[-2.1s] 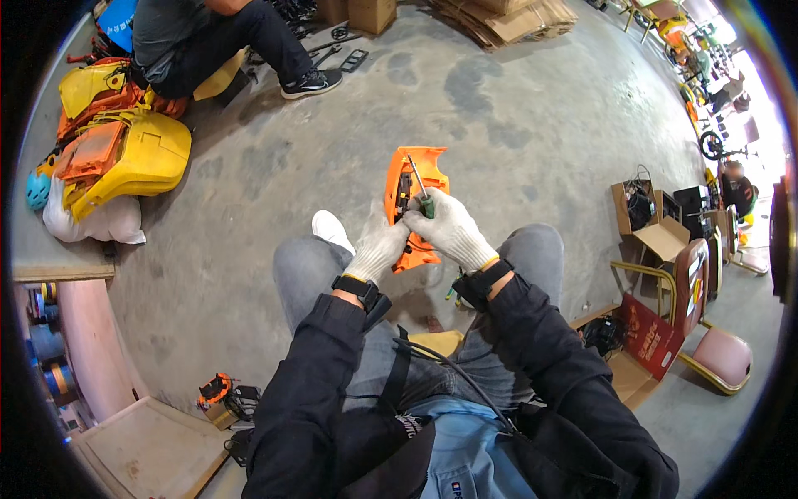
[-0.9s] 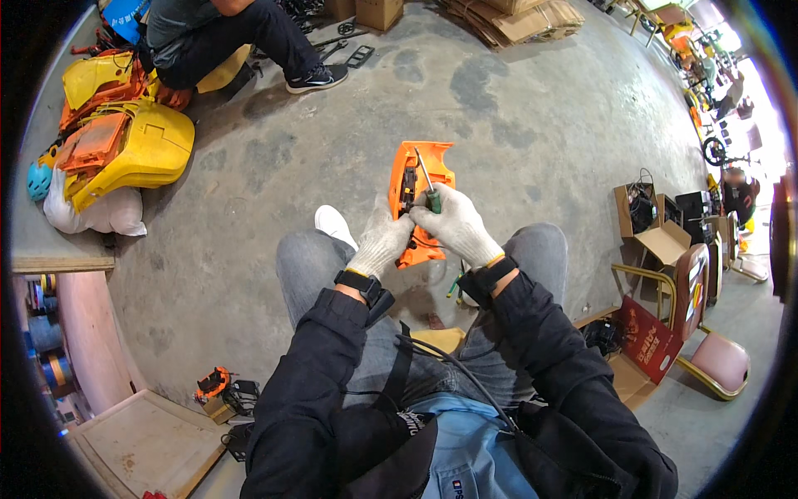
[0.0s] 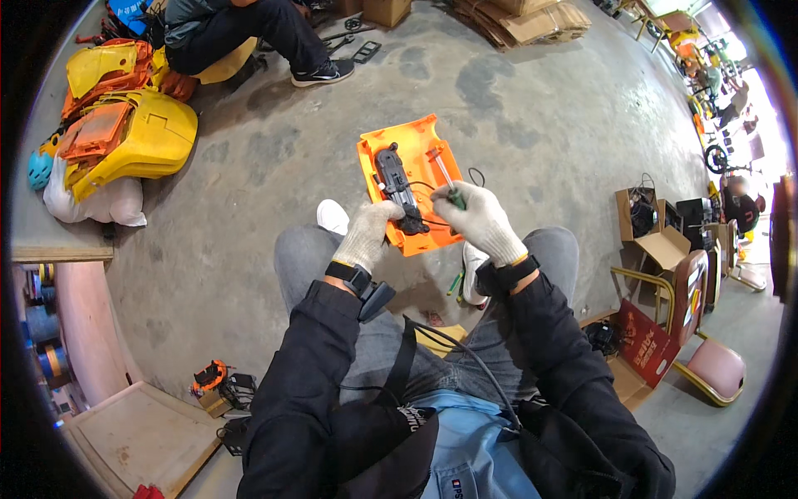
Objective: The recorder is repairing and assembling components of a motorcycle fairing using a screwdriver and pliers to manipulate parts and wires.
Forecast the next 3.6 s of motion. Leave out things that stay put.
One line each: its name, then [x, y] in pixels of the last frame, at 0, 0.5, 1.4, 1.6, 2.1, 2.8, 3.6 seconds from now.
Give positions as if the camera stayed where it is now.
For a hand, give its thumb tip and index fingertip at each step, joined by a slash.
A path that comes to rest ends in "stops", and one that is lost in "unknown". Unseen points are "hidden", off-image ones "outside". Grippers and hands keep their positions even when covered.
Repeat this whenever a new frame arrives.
orange plastic fairing with black lamp and wire: [414, 185] [415, 179] [416, 176] [419, 174] [417, 170] [399, 150] [478, 204]
green-handled screwdriver: [450, 186] [457, 188] [527, 160] [522, 162] [492, 168] [482, 202] hidden
left hand: [398, 209]/[406, 199] [402, 200]/[411, 194] [399, 198]/[409, 192] [400, 197]/[410, 189] [405, 211]/[414, 197] [400, 194]/[404, 182] [431, 213]/[424, 173]
right hand: [439, 206]/[441, 199] [447, 207]/[445, 198] [504, 163]/[504, 159] [504, 164]/[505, 158] [475, 175]/[472, 175] [474, 181]/[462, 192] [461, 184]/[443, 174]

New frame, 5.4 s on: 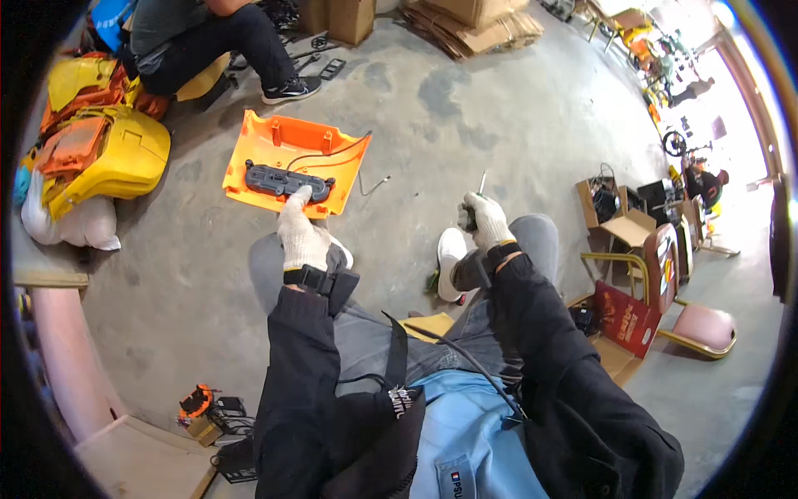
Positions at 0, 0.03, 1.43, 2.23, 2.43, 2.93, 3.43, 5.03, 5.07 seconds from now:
orange plastic fairing with black lamp and wire: [295, 165] [293, 164] [355, 206] [354, 215] [357, 214] [358, 213] [366, 213] [356, 219] [357, 219]
green-handled screwdriver: [478, 202] [475, 201] [448, 214] [417, 248] [414, 249] [412, 251] [408, 262] [402, 255] [402, 255]
left hand: [306, 186]/[301, 178] [306, 185]/[301, 177] [351, 234]/[352, 224] [360, 248]/[358, 241] [361, 245]/[359, 238] [359, 245]/[354, 236] [358, 242]/[362, 251] [353, 242]/[355, 245] [353, 240]/[356, 243]
right hand: [467, 194]/[466, 198] [464, 196]/[463, 199] [463, 221]/[455, 210] [429, 250]/[423, 241] [426, 249]/[419, 240] [425, 253]/[422, 245] [417, 263]/[418, 273] [414, 250]/[415, 240] [413, 249]/[416, 238]

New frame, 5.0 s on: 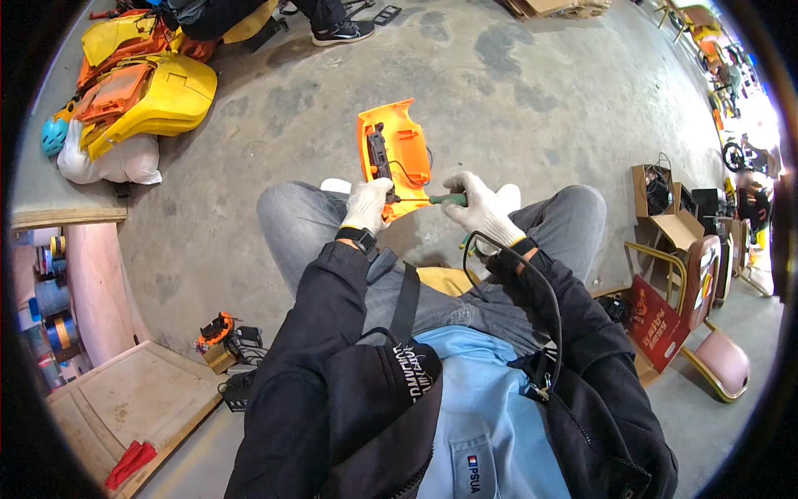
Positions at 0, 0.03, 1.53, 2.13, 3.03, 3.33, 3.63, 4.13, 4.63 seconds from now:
orange plastic fairing with black lamp and wire: [394, 158] [394, 158] [394, 158] [395, 157] [399, 159] [398, 160] [398, 160] [400, 160] [421, 152]
green-handled screwdriver: [435, 200] [435, 199] [437, 197] [438, 197] [439, 193] [440, 196] [439, 196] [458, 169] [444, 187]
left hand: [388, 181]/[391, 184] [388, 179]/[391, 183] [388, 183]/[392, 186] [389, 183]/[391, 184] [392, 180]/[397, 183] [392, 181]/[394, 184] [391, 181]/[394, 182] [396, 182]/[398, 181] [413, 181]/[416, 185]
right hand: [448, 196]/[452, 186] [448, 195]/[452, 184] [451, 191]/[455, 183] [455, 191]/[460, 193] [448, 191]/[450, 174] [457, 183]/[455, 178] [453, 187]/[459, 176] [480, 168]/[472, 169] [429, 200]/[439, 197]

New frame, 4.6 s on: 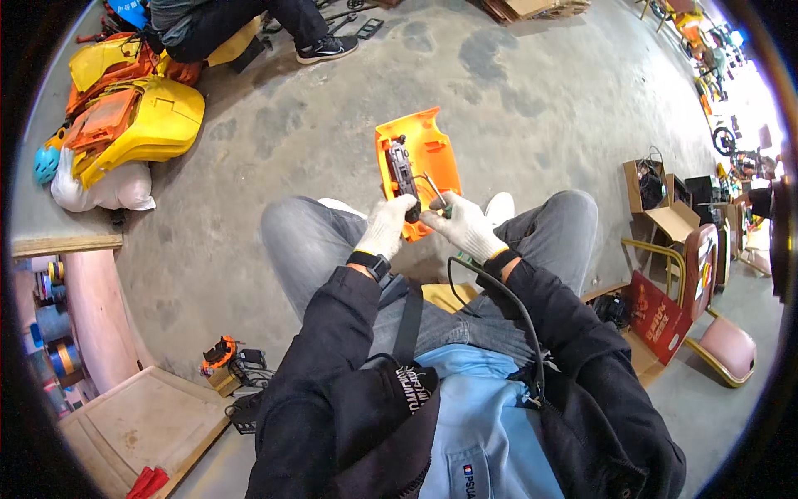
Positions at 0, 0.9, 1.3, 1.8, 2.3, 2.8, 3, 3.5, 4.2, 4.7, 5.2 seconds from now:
orange plastic fairing with black lamp and wire: [418, 170] [407, 175] [394, 187] [394, 188] [413, 176] [434, 175] [432, 179] [393, 206] [350, 180] [358, 170] [355, 171]
green-handled screwdriver: [443, 203] [443, 198] [484, 189] [505, 179] [502, 159] [486, 173] [484, 174] [448, 189] [450, 197] [475, 196] [489, 195]
left hand: [412, 200]/[415, 203] [406, 202]/[411, 205] [391, 210]/[392, 201] [390, 211]/[389, 201] [402, 203]/[405, 198] [415, 203]/[424, 195] [408, 193]/[419, 185] [357, 200]/[360, 187] [321, 177]/[316, 172] [321, 169]/[325, 167] [330, 171]/[321, 163]
right hand: [428, 217]/[438, 213] [435, 207]/[441, 205] [472, 191]/[471, 203] [493, 177]/[486, 185] [489, 159]/[483, 167] [464, 187]/[463, 166] [466, 192]/[460, 172] [438, 202]/[434, 198] [444, 209]/[444, 213] [462, 202]/[462, 207] [477, 204]/[478, 206]

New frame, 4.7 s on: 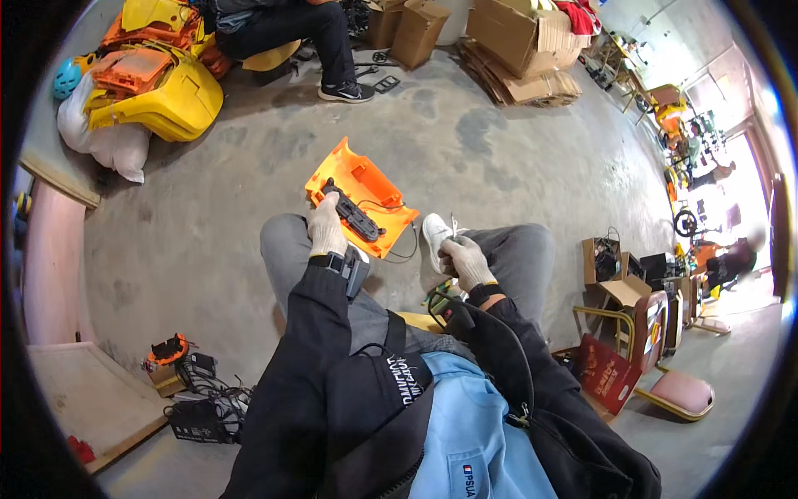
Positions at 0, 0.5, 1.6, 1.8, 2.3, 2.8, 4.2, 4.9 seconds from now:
orange plastic fairing with black lamp and wire: [360, 200] [359, 199] [359, 200] [359, 201] [363, 205] [379, 226] [432, 207] [449, 167]
green-handled screwdriver: [454, 241] [464, 244] [451, 248] [455, 250] [456, 246] [434, 216] [470, 180] [481, 147]
left hand: [331, 190]/[332, 190] [338, 193]/[331, 186] [335, 185]/[335, 189] [342, 192]/[339, 198] [345, 195]/[341, 210] [364, 212]/[363, 218] [423, 191]/[421, 175] [437, 154]/[437, 143]
right hand: [443, 244]/[441, 249] [453, 250]/[453, 251] [446, 251]/[444, 253] [450, 253]/[449, 255] [449, 260]/[452, 245] [437, 221]/[433, 213] [455, 188]/[457, 186] [473, 154]/[473, 153]

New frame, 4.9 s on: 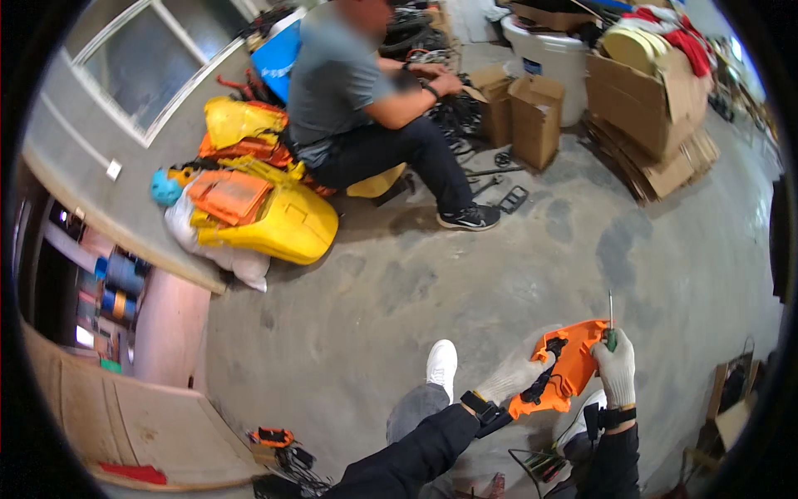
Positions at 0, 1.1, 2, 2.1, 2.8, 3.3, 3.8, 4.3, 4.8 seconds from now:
orange plastic fairing with black lamp and wire: [565, 367] [541, 341] [535, 335] [534, 336] [537, 333] [536, 331] [526, 337] stops
green-handled screwdriver: [611, 332] [610, 328] [567, 345] [568, 345] [567, 354] [568, 344] stops
left hand: [551, 357]/[557, 332] [527, 332]/[527, 311] [521, 331]/[520, 306] [521, 332]/[520, 306] [520, 354]/[525, 314] [522, 339]/[521, 309] stops
right hand: [599, 345]/[600, 340] [602, 345]/[611, 325] [575, 360]/[572, 342] [575, 360]/[573, 342] [573, 364]/[569, 349] [599, 336]/[585, 347] [585, 347]/[586, 335] stops

